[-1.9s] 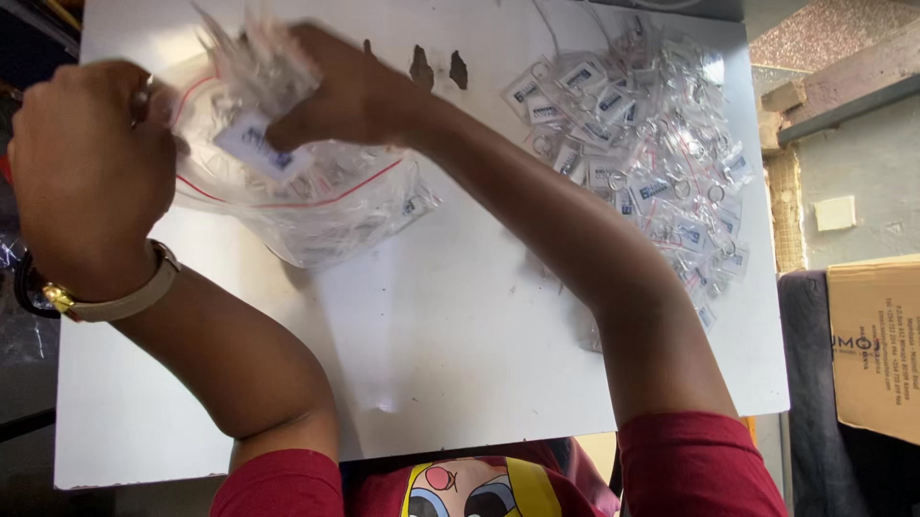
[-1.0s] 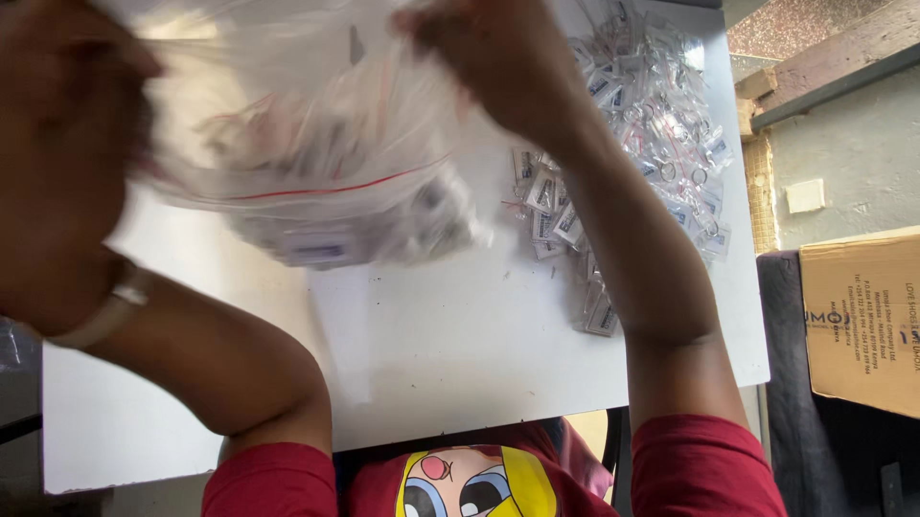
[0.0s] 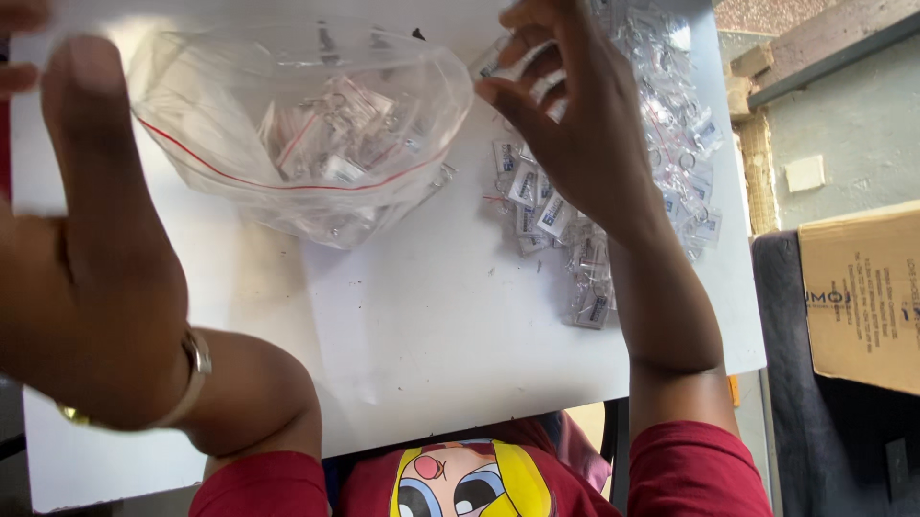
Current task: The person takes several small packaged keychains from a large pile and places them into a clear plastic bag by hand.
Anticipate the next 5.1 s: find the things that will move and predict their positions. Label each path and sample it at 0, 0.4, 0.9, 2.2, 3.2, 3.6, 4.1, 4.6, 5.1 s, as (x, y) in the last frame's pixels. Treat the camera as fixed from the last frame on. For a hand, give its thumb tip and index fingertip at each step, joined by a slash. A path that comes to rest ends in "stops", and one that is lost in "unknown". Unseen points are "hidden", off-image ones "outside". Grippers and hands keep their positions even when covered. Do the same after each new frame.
bunch of packaged keychains: hidden hidden hidden (635, 206) (617, 209) (655, 181) (598, 219) (599, 225) (622, 227)
left hand: (234, 56)/(182, 56) (580, 246)/(569, 221) (563, 226)/(561, 170) (531, 179)/(561, 145) (582, 192)/(577, 188) (593, 203)/(584, 202) (604, 195)/(603, 181) (608, 180)/(603, 167) (497, 218)/(486, 168)
right hand: (473, 83)/(507, 26) (628, 159)/(636, 154) (634, 175)/(645, 168) (631, 190)/(611, 154) (591, 219)/(603, 179) (678, 174)/(653, 157) (597, 198)/(575, 192) (594, 208)/(555, 193) (604, 200)/(592, 190)

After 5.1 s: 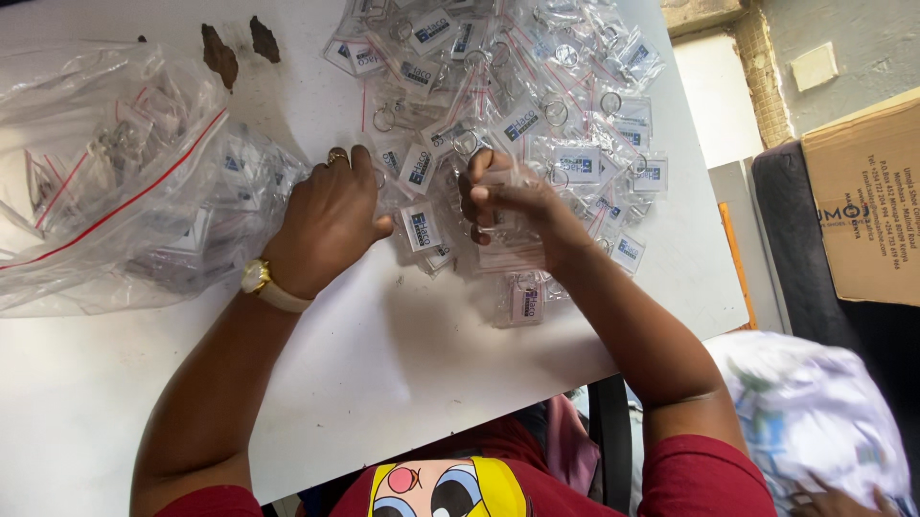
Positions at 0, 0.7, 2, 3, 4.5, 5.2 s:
large clear zip bag with red stripe: (139, 182) (139, 182) (139, 182) (139, 182) (168, 184) (197, 177)
bunch of packaged keychains: (509, 218) (529, 204) (513, 208) (517, 209) outside hidden
left hand: (388, 226)/(357, 174) (449, 209)/(408, 146) (449, 252)/(415, 178) (419, 246)/(439, 220) outside unknown
right hand: (476, 193)/(470, 179) (539, 151)/(497, 142) (493, 171)/(477, 147) (511, 158)/(479, 164) (20, 240)/outside (244, 99)/(248, 108)

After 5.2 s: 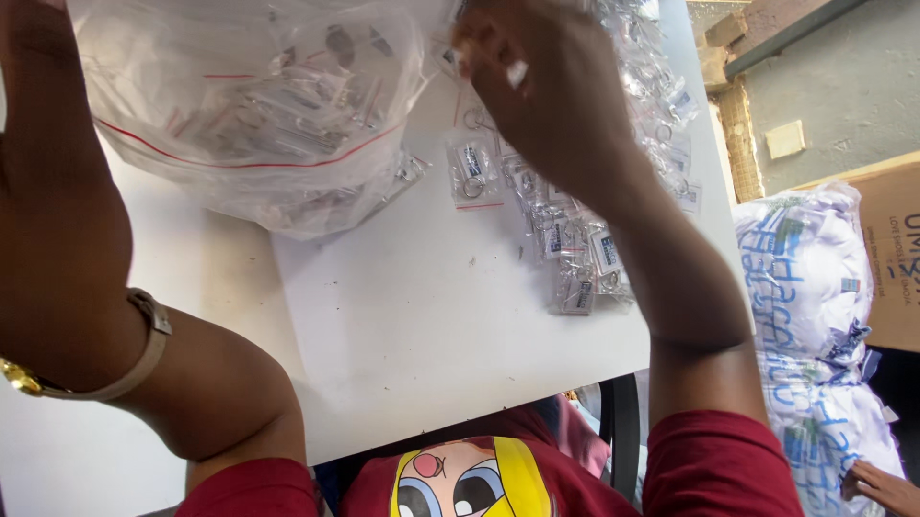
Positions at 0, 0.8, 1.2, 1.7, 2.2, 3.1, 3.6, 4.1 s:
bunch of packaged keychains: hidden hidden (661, 236) (626, 239) (601, 236) (588, 276) (639, 237) (666, 258)
right hand: (464, 50)/(456, 59) (475, 254)/(489, 254) (623, 231)/(653, 216) (604, 234)/(629, 213) (563, 249)/(611, 201) (574, 273)/(562, 260) (607, 242)/(603, 207) (636, 266)/(631, 234)

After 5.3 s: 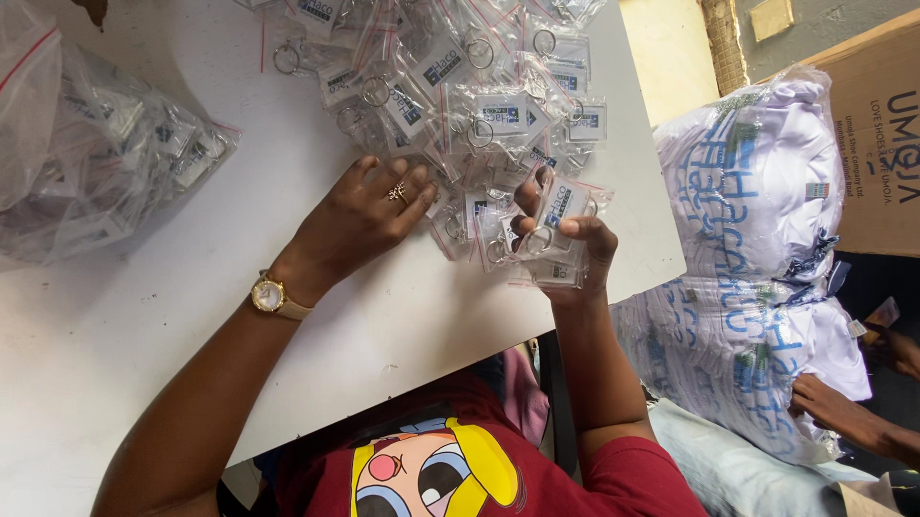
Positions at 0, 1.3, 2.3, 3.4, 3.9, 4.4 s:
large clear zip bag with red stripe: (86, 136) (86, 136) (86, 136) (86, 136) (86, 136) outside
bunch of packaged keychains: (558, 233) (531, 225) (518, 236) (497, 227) (365, 181) outside
left hand: (411, 199)/(426, 192) (483, 176)/(487, 167) (488, 206)/(490, 203) (489, 213)/(482, 183) (117, 216)/(76, 184) outside
right hand: (566, 232)/(540, 174) (551, 204)/(518, 160) (535, 208)/(499, 162) (521, 202)/(493, 135) (384, 118)/(310, 103) outside

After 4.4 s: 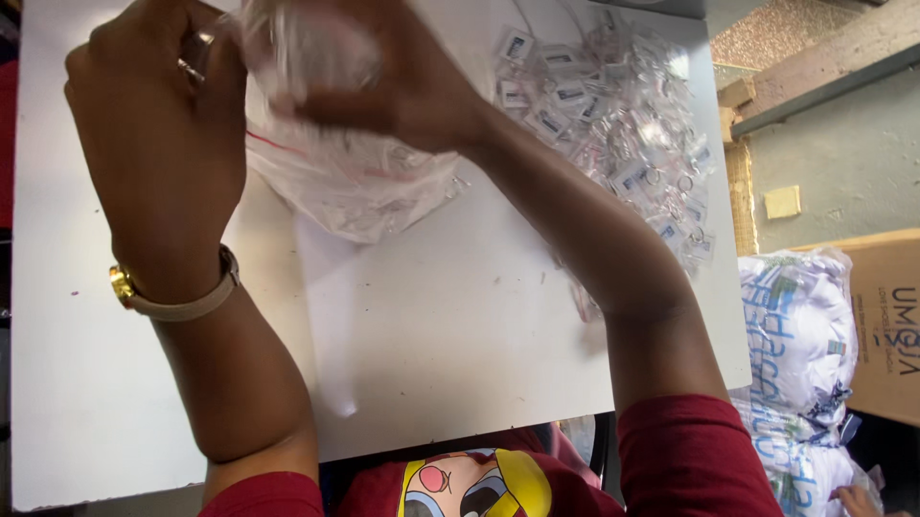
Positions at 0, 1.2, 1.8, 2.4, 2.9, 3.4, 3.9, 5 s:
bunch of packaged keychains: hidden hidden hidden (665, 296) (661, 306) (741, 317) (683, 309) (677, 333)
left hand: (217, 53)/(227, 59) (364, 69)/(347, 77) (609, 321)/(617, 299) (621, 320)/(627, 278) (629, 320)/(627, 305) (607, 311)/(629, 293) (592, 318)/(614, 299) (584, 320)/(602, 281)
right hand: (270, 103)/(261, 23) (645, 163)/(648, 150) (637, 325)/(642, 287) (695, 285)/(685, 256) (695, 299)/(670, 272) (696, 293)/(723, 288) (645, 304)/(669, 282) (700, 317)/(674, 289)

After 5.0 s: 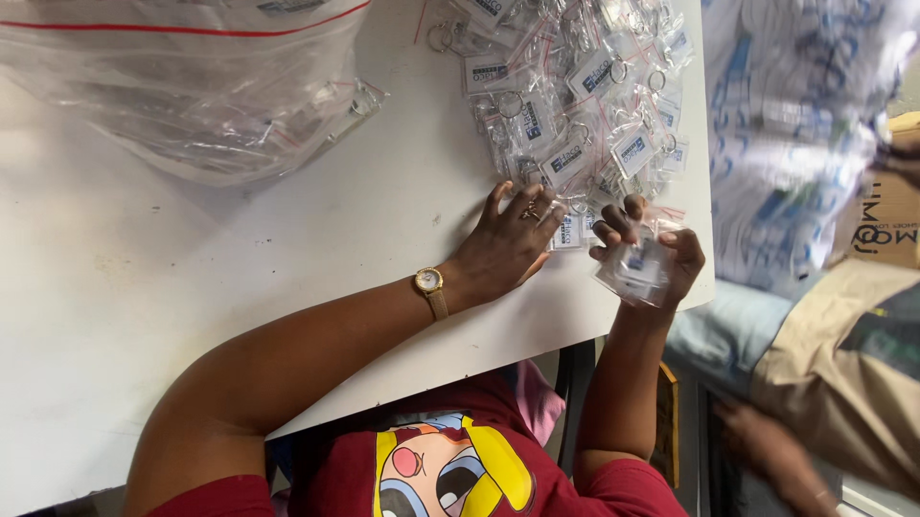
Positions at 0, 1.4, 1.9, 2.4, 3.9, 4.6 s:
bunch of packaged keychains: (640, 263) (631, 252) (530, 272) (591, 267) (608, 282) (566, 286)
left hand: (540, 254)/(557, 209) (522, 207)/(559, 178) (508, 164)/(518, 108) (499, 175)/(494, 90) (583, 251)/(584, 204) (574, 216)/(573, 223)
right hand: (665, 243)/(638, 212) (640, 247)/(617, 209) (516, 300)/(533, 239) (633, 240)/(568, 226) (638, 259)/(603, 237) (587, 254)/(542, 238)

